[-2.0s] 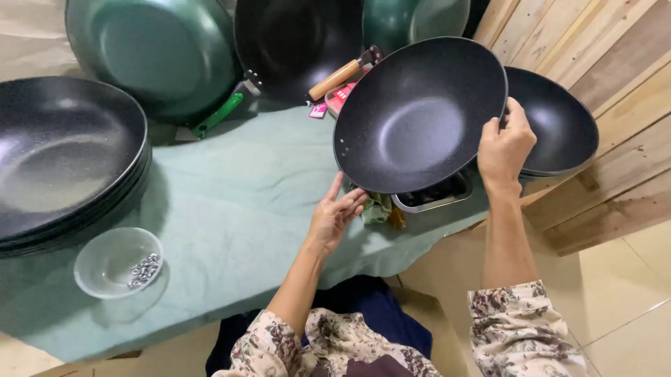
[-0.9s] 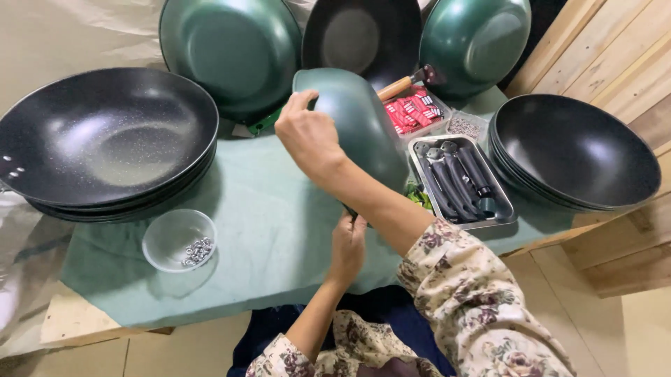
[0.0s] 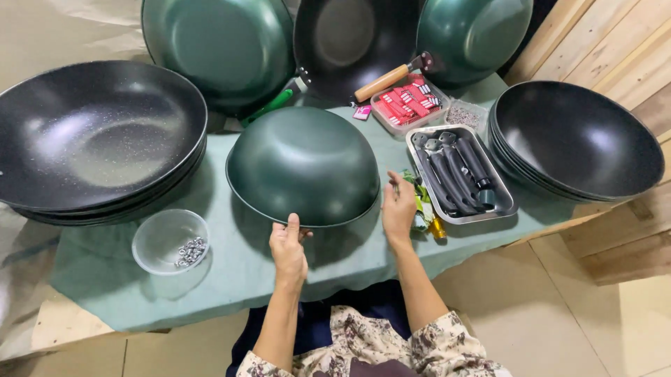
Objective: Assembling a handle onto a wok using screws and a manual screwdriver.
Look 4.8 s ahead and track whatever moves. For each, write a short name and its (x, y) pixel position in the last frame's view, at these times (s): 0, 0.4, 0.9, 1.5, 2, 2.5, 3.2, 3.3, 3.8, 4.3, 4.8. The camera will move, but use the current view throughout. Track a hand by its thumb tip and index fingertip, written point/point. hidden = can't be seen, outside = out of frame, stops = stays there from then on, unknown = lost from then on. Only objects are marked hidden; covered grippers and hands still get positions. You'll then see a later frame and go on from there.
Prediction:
green wok with black interior: (303, 165) (316, 172) (332, 163) (322, 155) (317, 154) (316, 152) (313, 161) (313, 160) (313, 167) stops
green patterned folded cloth: (419, 204) (419, 204) (419, 204) (419, 204) (419, 204) (381, 217) (333, 233) stops
left hand: (293, 215)/(295, 213) (272, 212)/(273, 214) (298, 208)/(300, 210) (325, 207)/(333, 216) (317, 205)/(326, 213) (314, 203)/(324, 210) (309, 217)/(318, 224) (310, 218)/(319, 226) (329, 220)/(337, 222) (449, 216)/(453, 206) (444, 217)/(448, 208)
right hand: (388, 185)/(387, 174) (398, 191)/(388, 196) (387, 201)/(382, 207) (367, 195)/(363, 202) (399, 225)/(404, 204) (394, 226)/(385, 215) (341, 233)/(336, 220) (341, 233)/(336, 221) (390, 218)/(385, 210) (460, 203)/(460, 196) (454, 199)/(458, 186)

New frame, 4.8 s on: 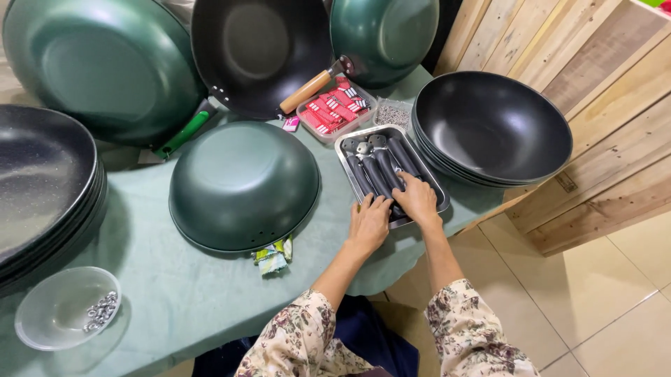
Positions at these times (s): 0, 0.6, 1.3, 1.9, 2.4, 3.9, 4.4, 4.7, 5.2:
black wok handle with metal bracket: (386, 168) (394, 166) (238, 172) (236, 172) (223, 174) stops
clear round plastic bowl of screws: (68, 308) (68, 308) (68, 308) (68, 308) (68, 308) (214, 287) (222, 282) (224, 281) (221, 285)
left hand: (388, 211)/(391, 201) (368, 210)/(371, 200) (255, 214)/(255, 191) (250, 214)/(255, 196) (84, 322)/(78, 300) (197, 318)/(170, 292) (204, 319)/(176, 291) stops
right hand: (395, 190)/(398, 176) (403, 183)/(401, 168) (265, 191)/(256, 179) (252, 197)/(251, 182) (140, 280)/(120, 287) (209, 282)/(193, 280) (216, 289)/(204, 282) (219, 288)/(203, 277) (232, 294)/(233, 289)

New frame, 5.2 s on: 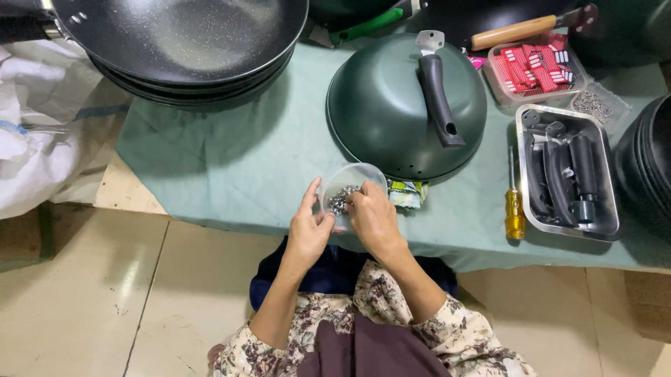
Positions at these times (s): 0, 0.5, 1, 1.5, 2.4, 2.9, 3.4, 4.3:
right hand: (349, 207)/(351, 204) (345, 193)/(347, 185) (342, 208)/(346, 206) (338, 202)/(345, 197) (338, 209)/(339, 203) (338, 208)/(340, 207) (334, 209)/(338, 207) (336, 198)/(336, 198)

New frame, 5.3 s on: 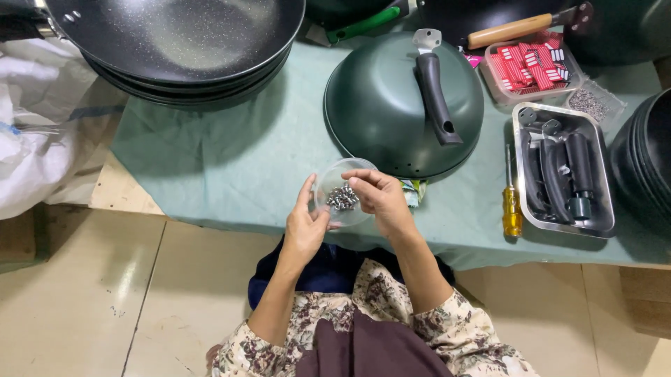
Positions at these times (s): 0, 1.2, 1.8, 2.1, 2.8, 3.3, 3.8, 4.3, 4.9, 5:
clear round plastic bowl of screws: (347, 192) (346, 191) (349, 191) (347, 190) (362, 199) (426, 216) (466, 203) (489, 182) (491, 175) (491, 175)
small handful of screws and nuts: hidden (359, 189) hidden hidden hidden hidden hidden hidden (494, 225) (493, 224)
left hand: (326, 213)/(312, 174) (325, 212)/(310, 173) (327, 213)/(311, 175) (326, 213)/(310, 174) (346, 223)/(330, 185) (413, 231)/(395, 197) (453, 218)/(439, 190) (483, 196)/(459, 173) (438, 200)/(439, 197) (399, 194)/(401, 195)
right hand: (350, 181)/(346, 172) (362, 180)/(357, 170) (342, 194)/(342, 190) (338, 190)/(340, 184) (388, 206)/(391, 203) (468, 222)/(474, 222) (463, 222)/(485, 204) (482, 225)/(487, 213) (499, 226)/(502, 215) (498, 227)/(500, 216)

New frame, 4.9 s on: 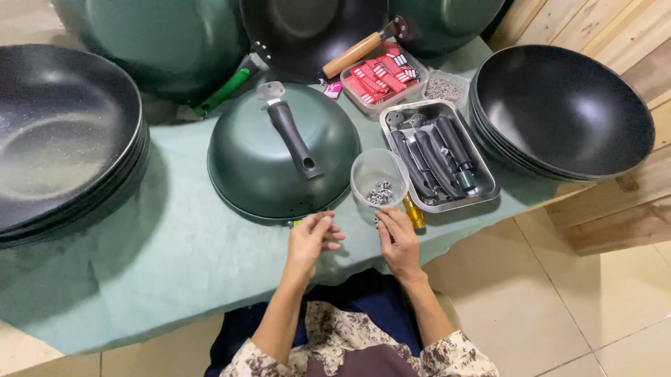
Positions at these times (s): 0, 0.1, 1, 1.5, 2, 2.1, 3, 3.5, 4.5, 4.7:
green wok with black interior: (283, 152) (283, 152) (270, 156) (256, 160) (256, 158) (254, 158) (254, 155) (259, 159) (249, 149) (249, 149)
green patterned folded cloth: (300, 224) (300, 224) (300, 224) (300, 224) (281, 236) (276, 237) (283, 219) stops
black wok handle with metal bracket: (288, 131) (288, 131) (288, 131) (288, 131) (288, 131) (288, 131) (288, 131) (239, 138) (286, 263) (289, 262)
small handful of screws and nuts: (376, 221) (375, 221) (362, 221) stops
left hand: (326, 218)/(331, 214) (293, 225)/(299, 225) (266, 221)/(268, 222) (256, 224)/(254, 224) (255, 226)/(251, 224) (256, 226)/(251, 225) (255, 223)/(248, 217) (261, 230)/(256, 223) (247, 199)/(262, 216) (256, 202)/(261, 223)
right hand: (378, 221)/(376, 211) (375, 223)/(372, 213) (318, 214)/(326, 189) (301, 219)/(311, 194) (281, 233)/(287, 196) (276, 238)/(277, 204) (262, 169)/(254, 161) (242, 155)/(217, 143) (274, 290)/(263, 282) (276, 286)/(262, 283)

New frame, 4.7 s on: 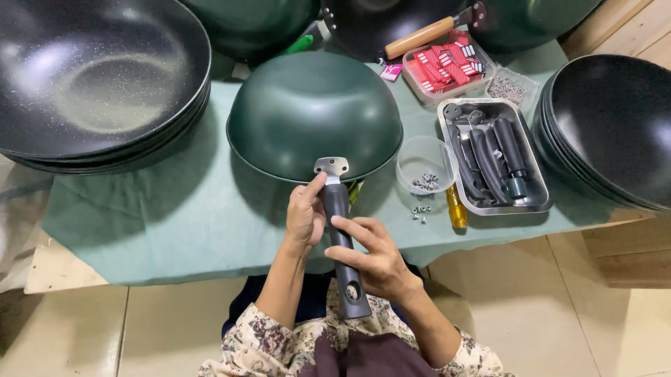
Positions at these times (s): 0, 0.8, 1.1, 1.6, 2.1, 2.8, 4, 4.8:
green wok with black interior: (315, 117) (317, 118) (318, 116) (316, 125) (315, 131) (316, 122) (314, 100) (313, 100)
black wok handle with metal bracket: (342, 237) (344, 238) (345, 235) (343, 248) (343, 259) (337, 244) (332, 213) (330, 215)
left hand: (319, 171)/(321, 193) (326, 172)/(330, 186) (326, 171)/(327, 187) (325, 177)/(328, 197) (324, 189)/(327, 201) (323, 172)/(318, 168) (316, 146)/(312, 146) (318, 146)/(310, 166)
right hand: (339, 258)/(326, 253) (344, 251)/(330, 240) (415, 221)/(403, 209) (425, 216)/(426, 215) (366, 198)/(365, 190) (335, 172)/(332, 158) (332, 142)/(322, 132) (345, 145)/(329, 139)

